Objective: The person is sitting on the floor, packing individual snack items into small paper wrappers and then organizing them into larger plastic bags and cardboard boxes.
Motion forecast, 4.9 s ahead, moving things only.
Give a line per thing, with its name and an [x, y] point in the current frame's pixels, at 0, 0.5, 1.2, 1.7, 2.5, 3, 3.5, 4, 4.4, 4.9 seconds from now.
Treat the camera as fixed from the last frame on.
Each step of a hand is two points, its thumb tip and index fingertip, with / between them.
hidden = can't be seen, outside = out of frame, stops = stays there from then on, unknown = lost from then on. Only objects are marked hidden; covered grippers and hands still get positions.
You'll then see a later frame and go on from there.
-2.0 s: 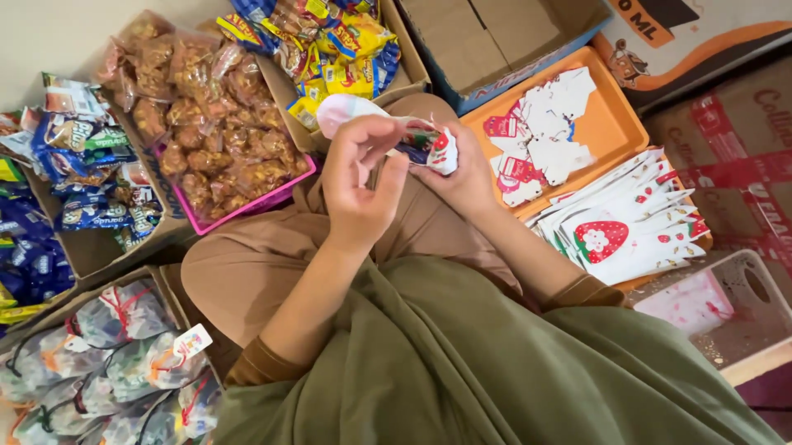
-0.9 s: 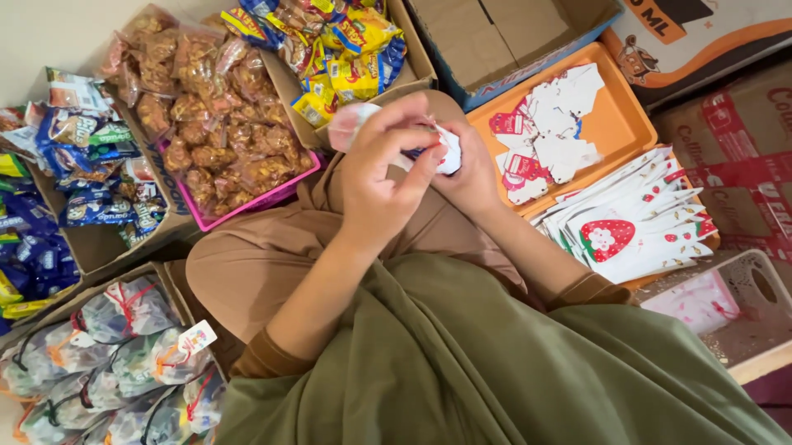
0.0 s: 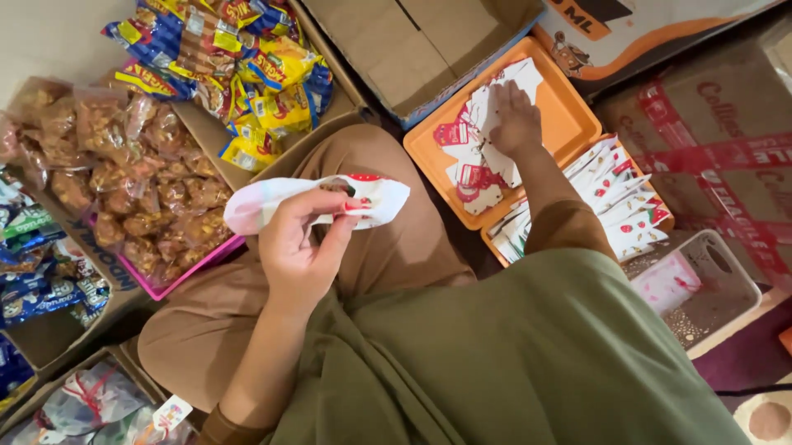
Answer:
white strawberry-print treat bag: [365, 200] [363, 178] [361, 180] [343, 230] [276, 279] [276, 263] [315, 236] [335, 235] [367, 225] [352, 230]
small paper gift tag: hidden hidden [512, 98] [481, 132] [366, 245] [367, 247] [375, 225] [378, 217] hidden hidden
left hand: [356, 213]/[339, 198] [352, 207]/[340, 184] [359, 198]/[350, 186] [355, 228]/[358, 219] [349, 258]/[340, 257] [356, 256]/[353, 238] [378, 242]/[371, 222] [305, 251]/[263, 215] [360, 216]/[347, 180] [362, 208]/[347, 206]
right hand: [493, 133]/[496, 89] [517, 93]/[505, 67] [510, 95]/[517, 93] [471, 141]/[476, 147] [377, 247]/[355, 235] [378, 227]/[366, 223] [373, 237]/[372, 187] [376, 221]/[364, 215] [370, 207]/[369, 232] [362, 238]/[337, 208]

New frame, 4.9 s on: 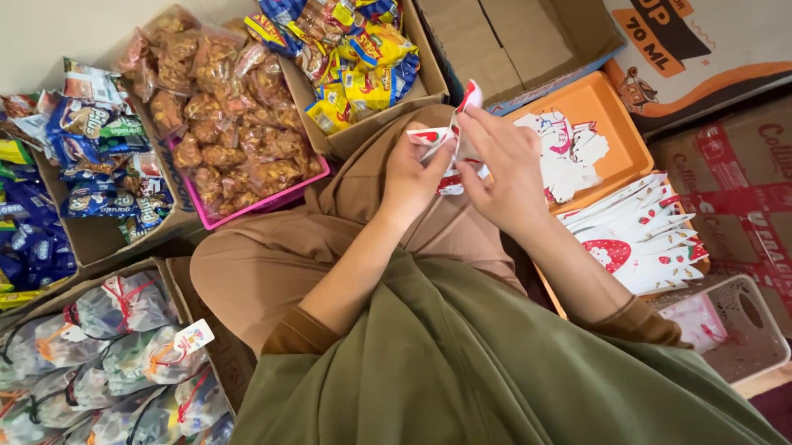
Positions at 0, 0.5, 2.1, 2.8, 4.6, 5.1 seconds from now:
white strawberry-print treat bag: [448, 155] [454, 166] [410, 207] outside outside outside
left hand: [457, 142]/[442, 138] [453, 148]/[449, 145] [413, 224]/[393, 178] outside outside outside
right hand: [459, 160]/[455, 119] [467, 163]/[463, 171] [437, 115]/[432, 116] unknown

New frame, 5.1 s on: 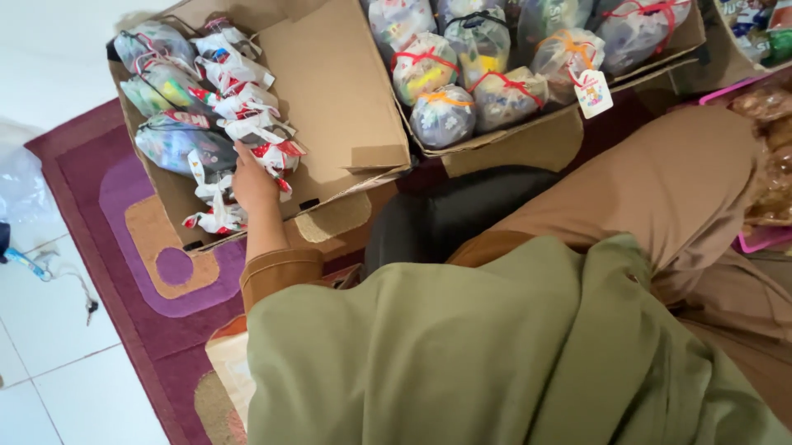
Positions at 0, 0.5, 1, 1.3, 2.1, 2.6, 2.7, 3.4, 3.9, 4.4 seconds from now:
white strawberry-print treat bag: [277, 159] [297, 198] hidden hidden hidden hidden hidden hidden hidden hidden
left hand: [262, 175]/[234, 145] [396, 98]/[390, 55] [742, 197]/[736, 155] [755, 173]/[745, 128] [760, 186]/[763, 149] [760, 180]/[735, 142] [761, 178]/[733, 141] outside/[774, 160] outside outside

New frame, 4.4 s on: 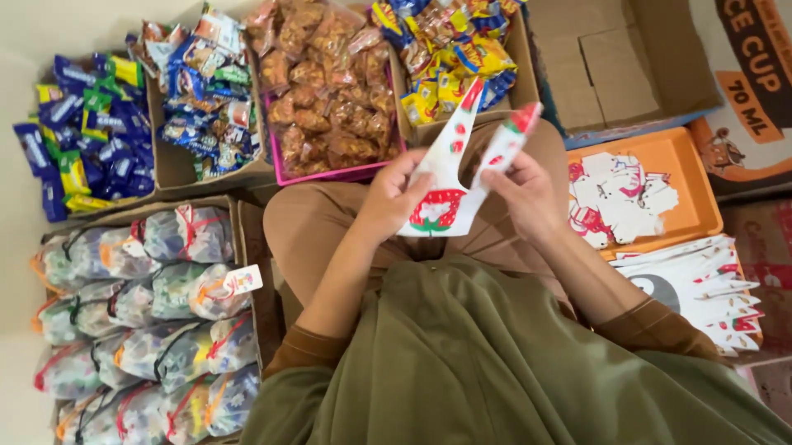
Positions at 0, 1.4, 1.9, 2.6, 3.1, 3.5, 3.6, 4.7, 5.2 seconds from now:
white strawberry-print treat bag: [441, 204] [402, 208] [389, 194] [394, 174] [385, 186] [390, 186] [387, 182] [397, 180] [424, 187]
left hand: [435, 178]/[438, 155] [400, 178]/[398, 167] [382, 163]/[384, 192] [372, 185]/[381, 179] [400, 189]/[375, 162] [372, 172]/[382, 182] [366, 167]/[378, 177] [412, 194]/[403, 180] [393, 194]/[396, 175]
right hand: [484, 176]/[490, 157] [418, 178]/[415, 162] [421, 170]/[426, 144] [415, 188]/[403, 139] [408, 184]/[410, 170] [421, 161]/[417, 176] [420, 157]/[416, 175] [426, 195]/[421, 186] [429, 203]/[425, 171]

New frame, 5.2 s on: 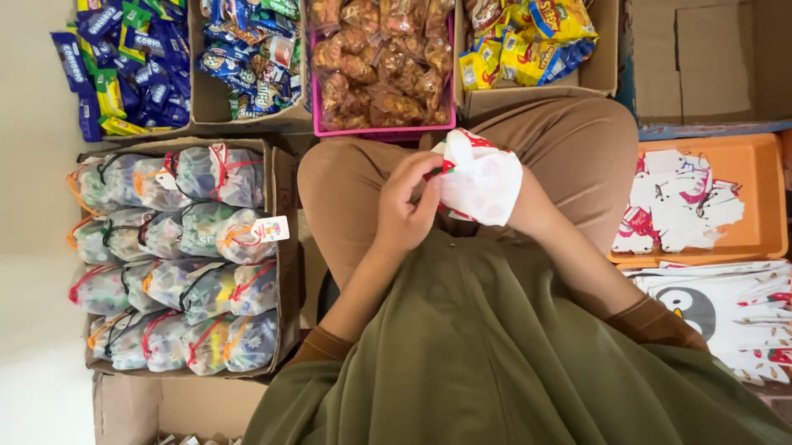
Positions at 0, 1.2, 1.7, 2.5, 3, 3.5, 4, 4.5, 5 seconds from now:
white strawberry-print treat bag: [478, 179] [442, 164] [363, 104] [349, 91] [351, 98] [357, 146] [341, 193] [343, 202] [353, 204]
clear packet of brown snacks: hidden hidden hidden [425, 77] [457, 97] [406, 102] [342, 195] [346, 205] [364, 207]
left hand: [436, 179]/[444, 159] [424, 175]/[422, 153] [346, 102]/[341, 95] [334, 86]/[326, 81] [333, 89]/[324, 85] [329, 142]/[315, 134] [324, 183]/[318, 182] [334, 202]/[326, 205] [332, 198]/[324, 200]
right hand: [468, 189]/[470, 153] [475, 183]/[463, 168] [460, 92]/[453, 87] [425, 83]/[434, 66] [470, 76]/[470, 67] [412, 121]/[428, 74] [363, 202]/[372, 192] [344, 230]/[355, 215] [376, 197]/[358, 199]

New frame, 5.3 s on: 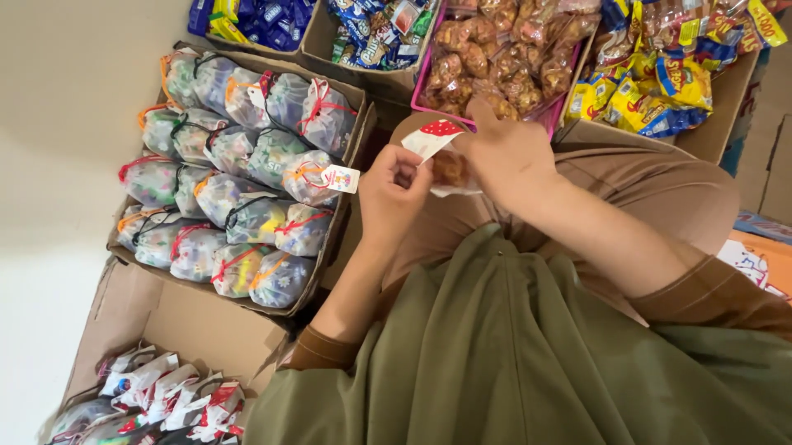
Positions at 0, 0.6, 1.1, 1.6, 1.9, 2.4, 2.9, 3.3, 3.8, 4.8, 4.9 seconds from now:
white strawberry-print treat bag: [439, 158] [445, 138] [488, 104] [483, 93] [496, 94] [496, 86] [464, 111] [476, 124] [448, 118] [476, 130] [477, 131]
clear packet of brown snacks: [448, 171] [440, 140] [494, 119] [488, 103] [498, 103] [480, 103] hidden hidden hidden hidden hidden
small white and orange snack packet: hidden hidden outside outside outside outside [442, 93] [445, 108] [449, 118] [457, 109] [454, 108]
left hand: [427, 167]/[419, 166] [418, 145]/[419, 112] [426, 78]/[429, 44] outside outside [436, 67]/[424, 17] [441, 127]/[426, 94] [443, 138]/[428, 109] [440, 145]/[433, 115] [446, 138]/[442, 111] [446, 136]/[441, 110]
right hand: [477, 158]/[470, 156] [513, 106]/[512, 62] [500, 71]/[476, 65] [501, 71]/[483, 62] [508, 75]/[496, 63] [504, 72]/[484, 74] [475, 105]/[461, 101] [456, 155]/[494, 94] [436, 136]/[457, 103] [455, 140]/[462, 120] [454, 141]/[462, 119]

